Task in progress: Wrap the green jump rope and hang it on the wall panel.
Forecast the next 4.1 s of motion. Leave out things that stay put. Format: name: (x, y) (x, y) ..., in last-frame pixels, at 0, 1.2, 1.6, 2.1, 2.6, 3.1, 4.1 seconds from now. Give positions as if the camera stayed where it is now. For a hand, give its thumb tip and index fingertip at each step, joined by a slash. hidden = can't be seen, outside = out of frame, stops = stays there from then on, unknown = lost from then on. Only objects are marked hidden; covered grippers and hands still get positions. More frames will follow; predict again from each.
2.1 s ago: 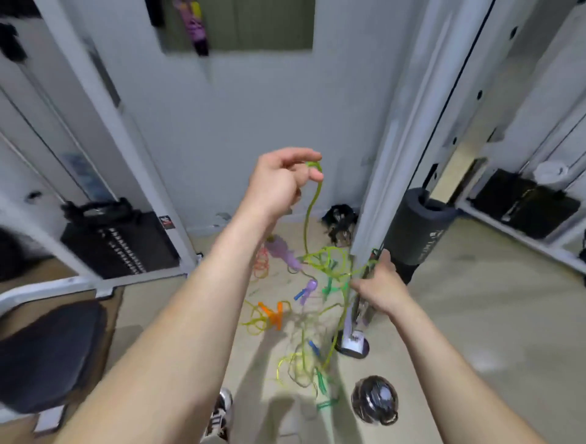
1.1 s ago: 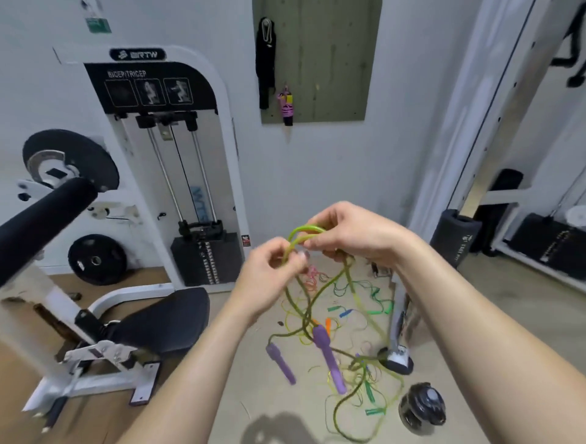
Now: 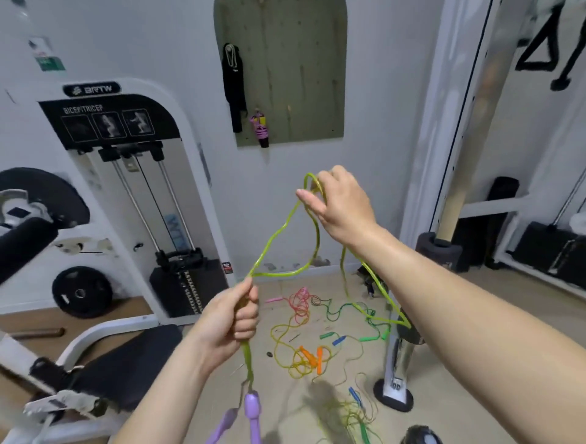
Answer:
green jump rope with purple handles: (261, 275) (294, 293) (339, 275) (361, 277) (318, 247) (325, 260) (332, 249)
left hand: (253, 281)/(252, 298) (290, 271)/(294, 261) (360, 284)/(351, 273) (380, 259)/(369, 268) (301, 210)/(309, 224) (319, 217)/(328, 222) (298, 200)/(322, 215)
right hand: (302, 189)/(319, 195) (325, 219)/(314, 226) (334, 186)/(332, 179) (355, 199)/(351, 189) (314, 253)/(302, 261) (318, 270)/(309, 275) (323, 260)/(325, 270)

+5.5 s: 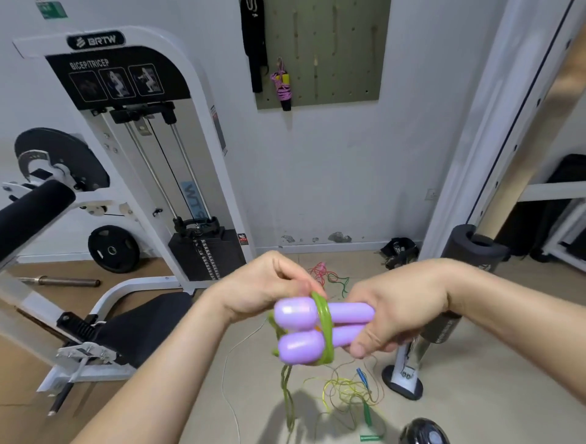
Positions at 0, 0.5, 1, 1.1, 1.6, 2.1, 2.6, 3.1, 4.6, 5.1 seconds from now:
green jump rope with purple handles: (323, 327) (319, 240) (313, 272) (319, 286) (319, 333) (317, 263) (306, 223) (305, 219) (301, 293) (283, 322)
left hand: (321, 314)/(325, 307) (306, 263)/(306, 279) (304, 272)/(303, 268) (315, 278)/(313, 266) (334, 306)/(332, 303) (302, 270)/(313, 275) (299, 242)/(301, 259) (295, 232)/(294, 251) (313, 262)/(308, 256) (290, 286)/(293, 294)
right hand: (349, 357)/(371, 347) (309, 270)/(322, 278) (332, 284)/(339, 283) (342, 292)/(342, 289) (343, 353)/(357, 344) (325, 301)/(327, 304) (303, 253)/(321, 252) (313, 225)/(303, 247) (275, 311)/(309, 312) (288, 316)/(315, 348)

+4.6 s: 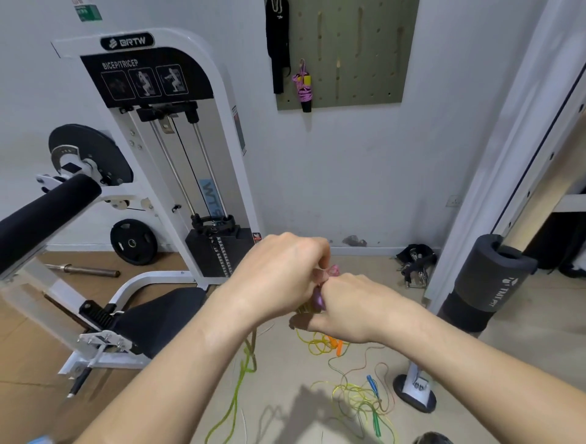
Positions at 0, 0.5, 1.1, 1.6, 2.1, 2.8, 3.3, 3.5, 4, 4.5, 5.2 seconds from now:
green jump rope with purple handles: (318, 298) (300, 327) (298, 283) (308, 240) (318, 247) (326, 255) (320, 260) (317, 264) (312, 335) (307, 306) (310, 259)
left hand: (332, 267)/(326, 260) (308, 291)/(310, 299) unknown
right hand: (291, 314)/(325, 318) (306, 322)/(333, 357) (311, 304)/(326, 326) (312, 278)/(308, 289) (315, 285)/(319, 287) (325, 264)/(327, 290) (325, 289)/(331, 293) (326, 290)/(334, 300) (341, 331)/(353, 330) (314, 280)/(332, 337) (339, 239)/(336, 297)

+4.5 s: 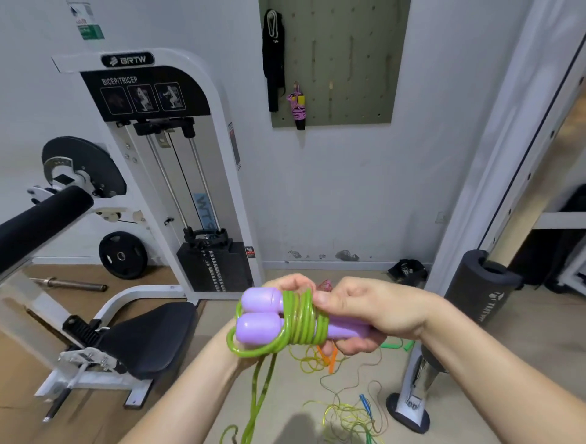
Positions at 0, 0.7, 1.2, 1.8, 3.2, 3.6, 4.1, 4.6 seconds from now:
green jump rope with purple handles: (299, 319) (303, 272) (309, 269) (297, 327) (294, 284) (315, 302) (321, 300) (355, 270)
left hand: (323, 315)/(329, 324) (313, 302)/(302, 314) (322, 303)/(312, 307) (310, 285)/(307, 282) (314, 311)/(316, 318) (321, 324)/(317, 358) (322, 329)/(323, 333) (339, 288)/(324, 297)
right hand: (307, 293)/(324, 350) (331, 253)/(328, 311) (328, 255)/(325, 286) (308, 297)/(324, 345) (320, 270)/(305, 314) (293, 257)/(293, 231) (304, 256)/(313, 242) (355, 231)/(373, 218)

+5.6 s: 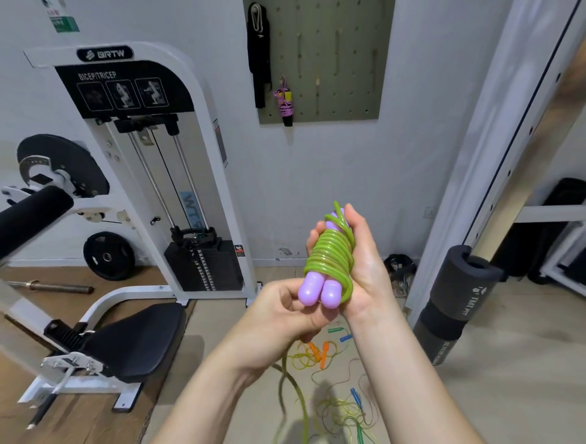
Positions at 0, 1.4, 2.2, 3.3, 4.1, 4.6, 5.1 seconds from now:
green jump rope with purple handles: (330, 258) (309, 326) (289, 313) (304, 252) (304, 284) (312, 274) (309, 271)
left hand: (343, 310)/(339, 308) (285, 335)/(298, 239) (285, 339)/(266, 299) (284, 258)/(281, 278) (276, 270)/(290, 270) (299, 269)/(288, 263) (283, 257)/(286, 228)
right hand: (339, 203)/(330, 222) (261, 282)/(265, 259) (301, 350)/(285, 305) (314, 236)/(299, 246) (286, 296)/(302, 277) (294, 285)/(329, 266) (297, 275)/(326, 264)

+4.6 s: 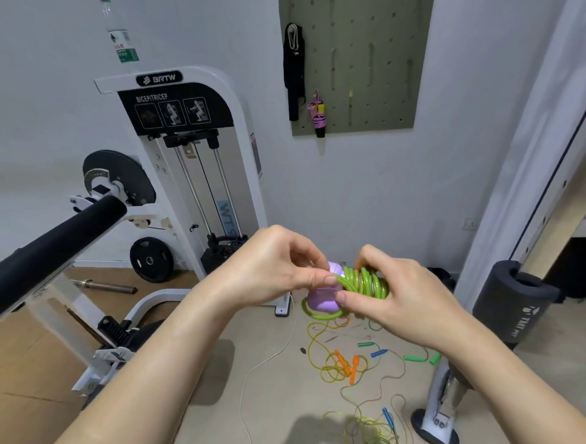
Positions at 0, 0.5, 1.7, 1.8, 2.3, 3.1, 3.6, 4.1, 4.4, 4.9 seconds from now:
green jump rope with purple handles: (353, 285) (350, 281) (327, 297) (330, 297) (334, 285) (338, 291) (342, 307) (361, 293) (360, 290) (347, 263)
left hand: (341, 278)/(329, 273) (326, 267)/(327, 239) (291, 264)/(286, 262) (290, 270)/(293, 264) (289, 268)/(304, 262) (313, 261)/(321, 258) (325, 291)/(329, 287) (345, 276)/(321, 288) (339, 285)/(314, 300) (321, 257)/(329, 268)
right hand: (335, 294)/(369, 277) (337, 285)/(366, 275) (315, 283)/(326, 294) (326, 282)/(325, 291) (328, 284)/(324, 273) (344, 289)/(318, 282) (350, 305)/(323, 298) (379, 272)/(329, 285) (371, 273)/(327, 288) (321, 260)/(340, 240)

